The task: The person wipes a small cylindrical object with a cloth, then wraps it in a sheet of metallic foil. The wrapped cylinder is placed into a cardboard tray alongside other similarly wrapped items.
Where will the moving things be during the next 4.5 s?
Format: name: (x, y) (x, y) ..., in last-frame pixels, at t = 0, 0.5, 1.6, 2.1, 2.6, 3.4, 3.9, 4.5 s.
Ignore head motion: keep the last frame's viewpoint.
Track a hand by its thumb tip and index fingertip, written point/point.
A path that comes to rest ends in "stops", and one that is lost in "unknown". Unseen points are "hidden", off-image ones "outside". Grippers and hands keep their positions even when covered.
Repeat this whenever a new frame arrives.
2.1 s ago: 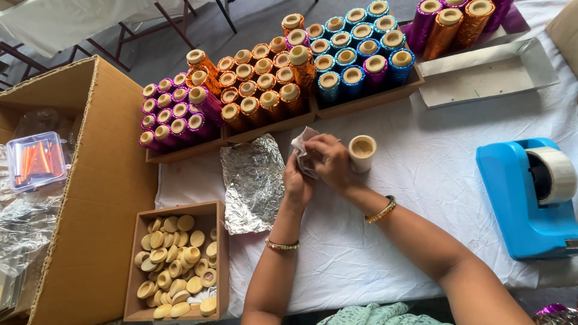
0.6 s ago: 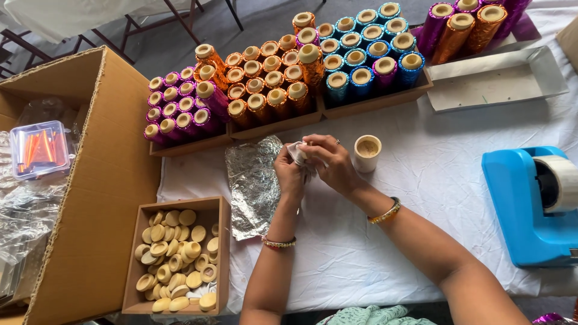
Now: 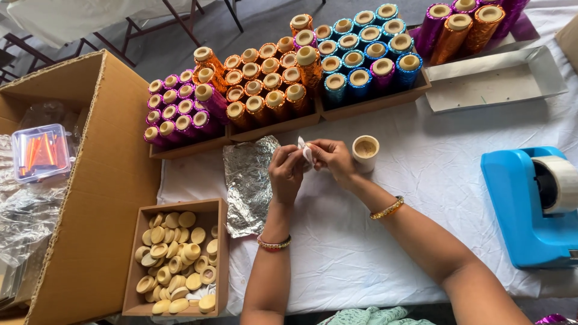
left hand: (302, 156)/(302, 149) (298, 151)/(304, 148) (310, 154)/(309, 149) (302, 150)/(304, 144) (311, 148)/(309, 148) (315, 150)/(309, 147) (301, 145)/(309, 146) (301, 149)/(303, 149)

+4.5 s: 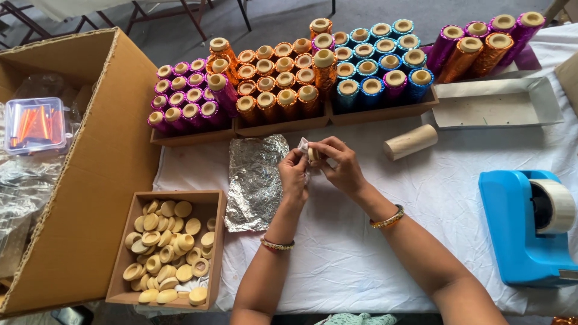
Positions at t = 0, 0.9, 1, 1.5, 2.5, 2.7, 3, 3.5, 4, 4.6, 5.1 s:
small white cloth: (303, 149) (306, 165) (305, 163) (310, 136) (311, 137) (318, 150) (305, 142) (318, 151) (307, 143) (312, 139) (309, 146)
left hand: (307, 153)/(309, 153) (310, 156)/(309, 157) (309, 154)/(310, 157) (301, 147)/(308, 138) (312, 152)/(313, 135) (304, 147)/(315, 142) (298, 148)/(315, 137) (301, 147)/(314, 138) (297, 148)/(310, 134) (301, 147)/(326, 136) (291, 146)/(310, 133)
right hand: (315, 162)/(309, 144) (316, 164)/(307, 155) (315, 163)/(309, 150) (318, 157)/(315, 141) (317, 157)/(315, 150) (311, 171)/(309, 164) (307, 169)/(305, 152) (311, 171)/(309, 160) (312, 160)/(311, 153) (311, 161)/(310, 151) (310, 174)/(303, 161)

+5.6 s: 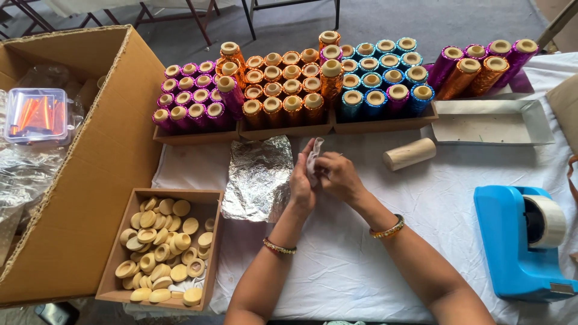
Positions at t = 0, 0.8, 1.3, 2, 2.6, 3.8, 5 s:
right hand: (319, 172)/(313, 163) (324, 163)/(321, 148) (317, 170)/(311, 159) (317, 165)/(316, 150) (319, 163)/(316, 157) (306, 176)/(305, 162) (314, 173)/(310, 162)

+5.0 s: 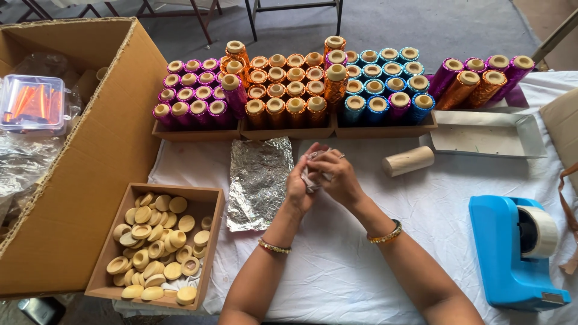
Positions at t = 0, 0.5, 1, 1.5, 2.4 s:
small white cloth: (311, 172) (311, 177) (277, 155) (287, 152) (295, 156)
small round wooden cap: hidden (303, 164) (310, 166) (316, 168) (316, 168)
bare hollow wooden cylinder: (407, 161) (407, 161) (407, 161) (391, 161) (348, 148)
left hand: (303, 156)/(318, 145) (304, 156)/(320, 144) (261, 147)/(272, 129) (271, 144)/(279, 135) (291, 149)/(292, 144)
right hand: (312, 176)/(309, 165) (307, 171)/(305, 158) (299, 184)/(299, 170) (389, 156)/(375, 137) (350, 160)/(349, 133)

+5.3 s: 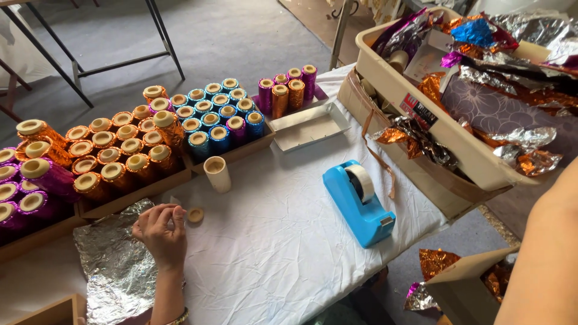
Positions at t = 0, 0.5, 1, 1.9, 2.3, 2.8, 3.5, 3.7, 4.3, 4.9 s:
orange foil sheet with silver back: hidden hidden hidden (210, 219) (212, 207) (219, 206) (211, 229) (203, 236) (214, 242) (233, 241)
left hand: (181, 206)/(183, 212) (184, 206)/(183, 210) (191, 203)/(189, 202) (200, 209)/(178, 181) (181, 206)/(167, 191) (197, 227)/(229, 193) (202, 223)/(181, 198) (182, 222)/(162, 198) (258, 323)/(240, 272) (254, 276)/(245, 244)

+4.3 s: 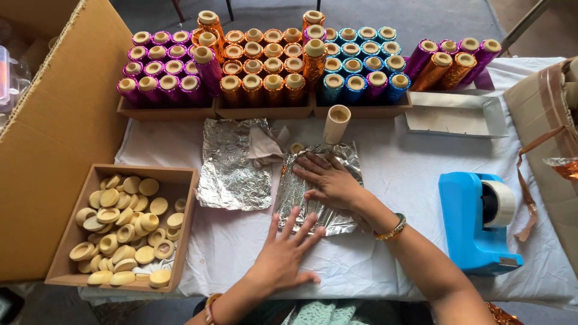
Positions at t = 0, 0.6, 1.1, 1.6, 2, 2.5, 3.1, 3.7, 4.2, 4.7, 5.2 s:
bare hollow wooden cylinder: (336, 124) (333, 131) (326, 190) (310, 145) (309, 191) (302, 150) (385, 144) (363, 161) (365, 148) (385, 137) (350, 173)
orange foil sheet with silver back: (319, 190) (335, 197) (326, 191) (326, 191) (326, 191) (326, 191) (326, 185) (330, 186) (322, 179) (340, 167) (332, 164)
left hand: (323, 277)/(323, 226) (331, 236)/(334, 204) (324, 233)/(326, 213) (321, 244)/(323, 218) (320, 240)/(326, 219) (306, 220)/(312, 219) (302, 185)/(310, 169) (316, 206)/(323, 177) (315, 216)/(312, 171) (343, 185)/(344, 163) (320, 196)/(322, 162)
right hand: (304, 198)/(294, 168) (333, 146)/(341, 122) (342, 201)/(328, 176) (323, 156)/(308, 135) (323, 196)/(307, 173) (313, 161)/(300, 138) (389, 161)/(395, 135) (371, 179)/(374, 152) (364, 163)/(373, 140) (385, 153)/(396, 128) (363, 184)/(353, 161)

